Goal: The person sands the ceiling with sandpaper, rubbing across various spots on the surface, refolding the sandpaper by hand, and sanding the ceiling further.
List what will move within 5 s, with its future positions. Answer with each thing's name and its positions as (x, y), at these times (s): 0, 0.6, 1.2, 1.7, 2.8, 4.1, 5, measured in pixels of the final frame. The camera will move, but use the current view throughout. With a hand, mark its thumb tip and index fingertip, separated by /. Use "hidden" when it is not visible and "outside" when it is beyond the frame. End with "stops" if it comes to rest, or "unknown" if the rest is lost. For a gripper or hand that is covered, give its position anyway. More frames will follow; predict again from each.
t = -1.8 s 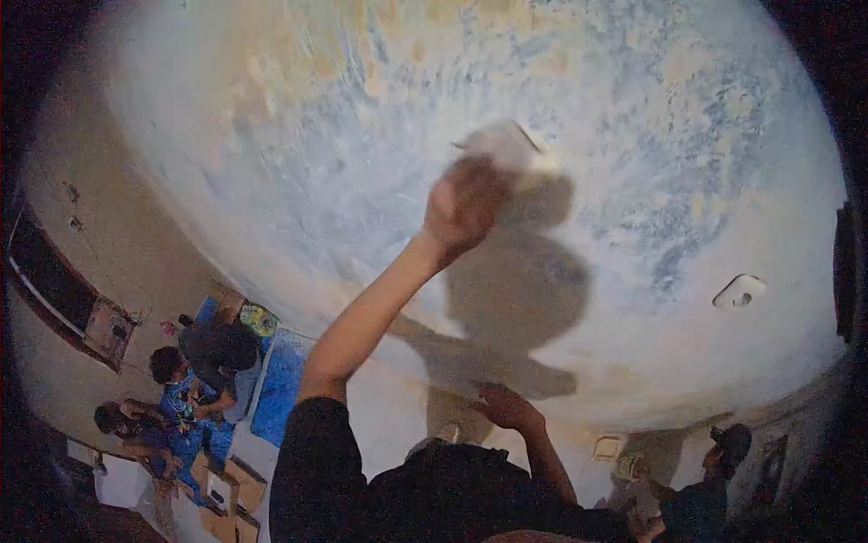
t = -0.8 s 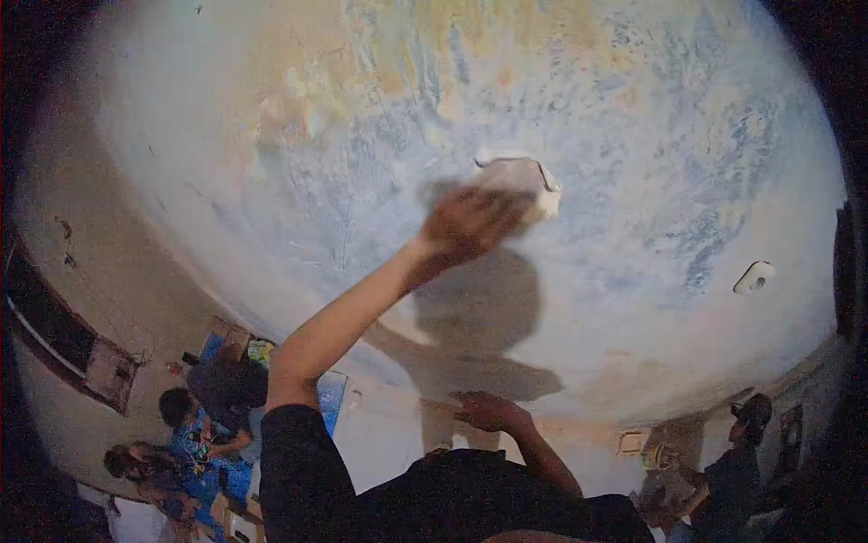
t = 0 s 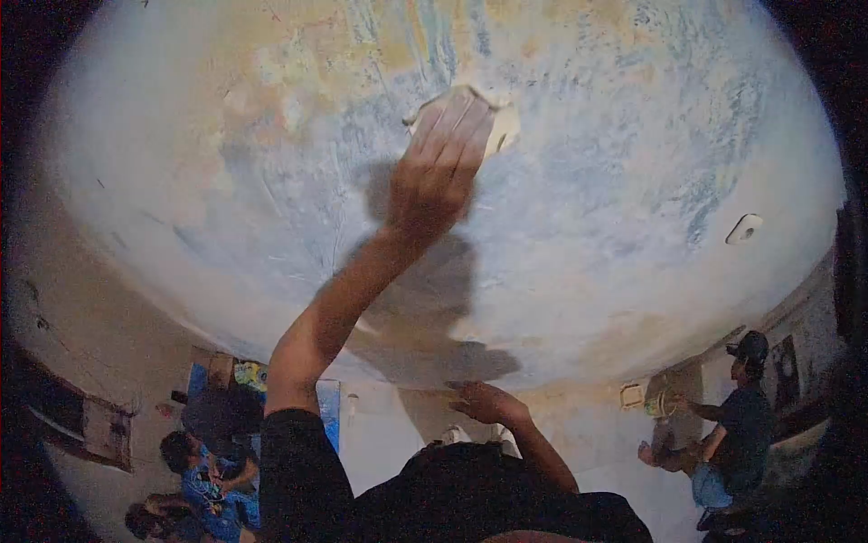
folded white sandpaper: (464, 122) (462, 133) (534, 156) (557, 381) (549, 366) (671, 207) (662, 210)
left hand: (471, 156)/(489, 117) (472, 161)/(482, 119) (509, 201)/(511, 168) (548, 375)/(556, 358) (550, 357)/(543, 330) (704, 167)/(716, 161) (721, 133)/(721, 123)
right hand: (450, 405)/(450, 384) (460, 397)/(460, 375) (467, 398)/(465, 376) (601, 398)/(573, 368) (572, 362)/(562, 354) (680, 223)/(694, 206) (674, 209)/(681, 193)

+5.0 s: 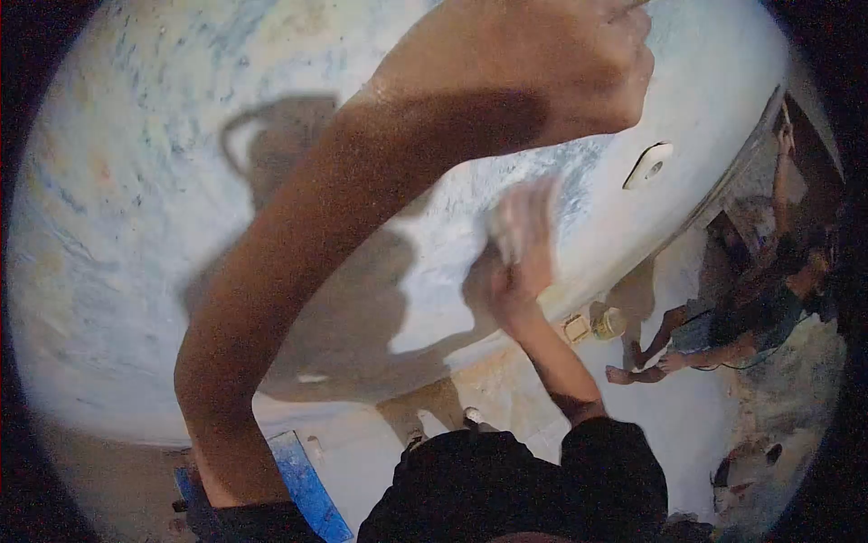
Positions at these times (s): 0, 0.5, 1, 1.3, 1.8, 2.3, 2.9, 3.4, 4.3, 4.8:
folded white sandpaper: (507, 225) (471, 243) (472, 253) (489, 233) (505, 218) (499, 237) (537, 198) (510, 217) (491, 221) (525, 196)
left hand: (608, 44)/(602, 22) (611, 48)/(594, 27) (606, 42)/(598, 28) (612, 30)/(598, 25) (607, 35)/(601, 28) (593, 63)/(607, 38) (636, 63)/(623, 44) (596, 72)/(604, 55) (456, 287)/(442, 297) (454, 289)/(444, 300)
right hand: (532, 215)/(541, 181) (477, 246)/(477, 215) (485, 255)/(474, 228) (500, 243)/(483, 223) (514, 228)/(501, 201) (500, 255)/(477, 235) (507, 239)/(491, 216) (502, 239)/(494, 210) (503, 244)/(495, 224) (507, 237)/(504, 213)

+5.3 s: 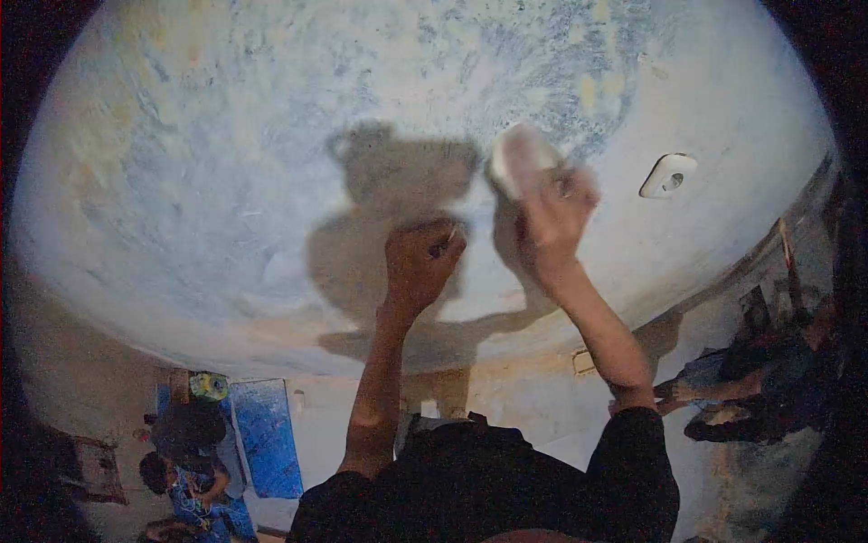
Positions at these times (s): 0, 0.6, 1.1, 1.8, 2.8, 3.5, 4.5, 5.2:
folded white sandpaper: (521, 162) (525, 162) (536, 156) (527, 159) (489, 192) (491, 190) (507, 187) (508, 181)
right hand: (517, 193)/(507, 161) (522, 187)/(513, 146) (522, 192)/(514, 155) (510, 197)/(501, 157) (513, 203)/(502, 160) (507, 208)/(498, 168) (501, 217)/(500, 172) (502, 209)/(504, 161)

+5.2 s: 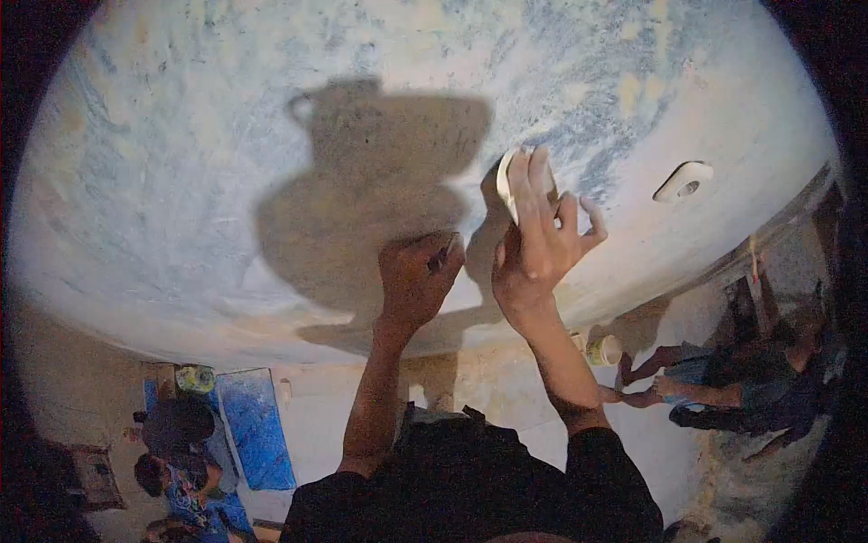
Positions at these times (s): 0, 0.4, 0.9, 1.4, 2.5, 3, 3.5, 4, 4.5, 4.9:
folded white sandpaper: (523, 183) (531, 196) (529, 181) (575, 180) (477, 202) (492, 208) (480, 209) (470, 217) (497, 224) (589, 184)
small thin cigarette: (452, 244) (450, 243) (451, 243) (447, 244) (448, 246) (449, 244) (447, 248) (437, 247) (433, 249) (443, 246)
left hand: (460, 248)/(450, 253) (460, 248)/(451, 255) (460, 246)/(450, 259) (456, 249)/(447, 255) (455, 254)/(439, 266) (459, 251)/(440, 265) (456, 251)/(438, 264) (448, 257)/(433, 267) (440, 255)/(425, 270) (453, 250)/(439, 268)
right hand: (513, 214)/(520, 160) (519, 229)/(525, 176) (526, 219)/(529, 166) (551, 215)/(554, 172) (508, 222)/(494, 186) (538, 210)/(542, 172) (514, 209)/(516, 169) (511, 222)/(506, 184) (511, 245)/(508, 217) (566, 224)/(567, 188)

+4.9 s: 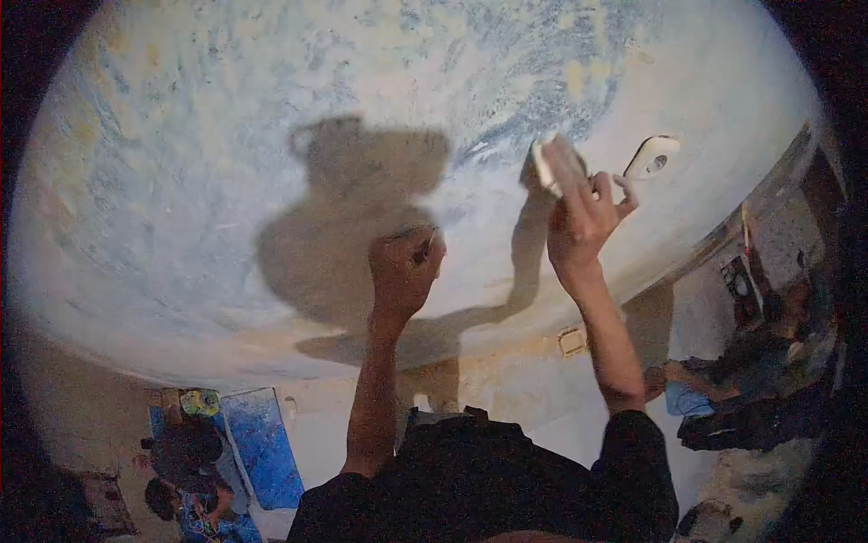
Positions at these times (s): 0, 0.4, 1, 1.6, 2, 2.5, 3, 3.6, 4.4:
folded white sandpaper: (557, 166) (493, 212) (520, 180) (515, 179) (553, 131) (510, 170) (518, 150) (454, 286) (418, 323)
small thin cigarette: (431, 236) (428, 239) (456, 212) (444, 218) (446, 216) (448, 212) (448, 213) (413, 264) (371, 325)
left hand: (440, 239)/(430, 257) (437, 241)/(428, 260) (462, 216)/(455, 227) (451, 218)/(441, 234) (457, 220)/(439, 235) (459, 217)/(443, 235) (457, 217)/(443, 236) (424, 308)/(437, 290) (406, 320)/(409, 309)
right hand: (541, 205)/(537, 171) (513, 227)/(504, 200) (533, 191)/(530, 162) (531, 189)/(521, 157) (558, 165)/(563, 114) (539, 175)/(529, 141) (529, 187)/(513, 152) (462, 288)/(460, 263) unknown

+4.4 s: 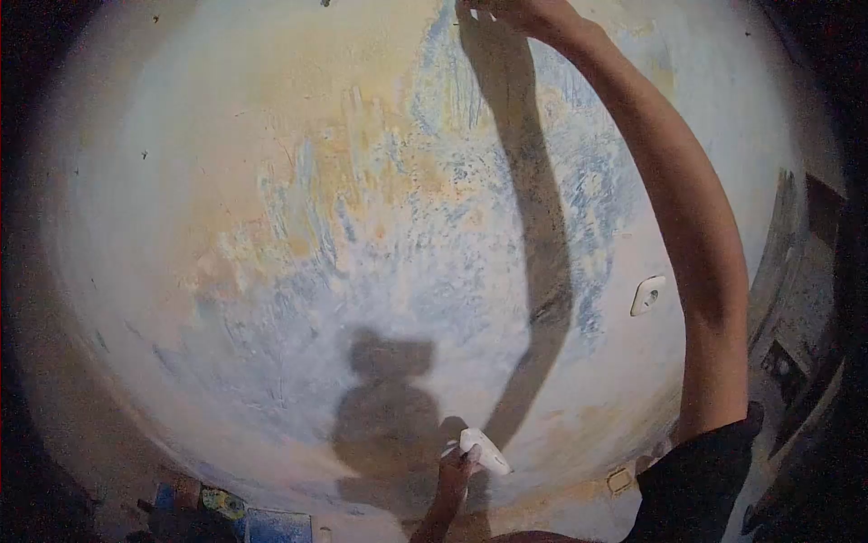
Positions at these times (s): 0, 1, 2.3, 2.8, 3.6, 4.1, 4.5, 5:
folded white sandpaper: (484, 451) hidden (464, 460) (471, 442) (537, 416) (564, 335) (570, 336) (556, 334)

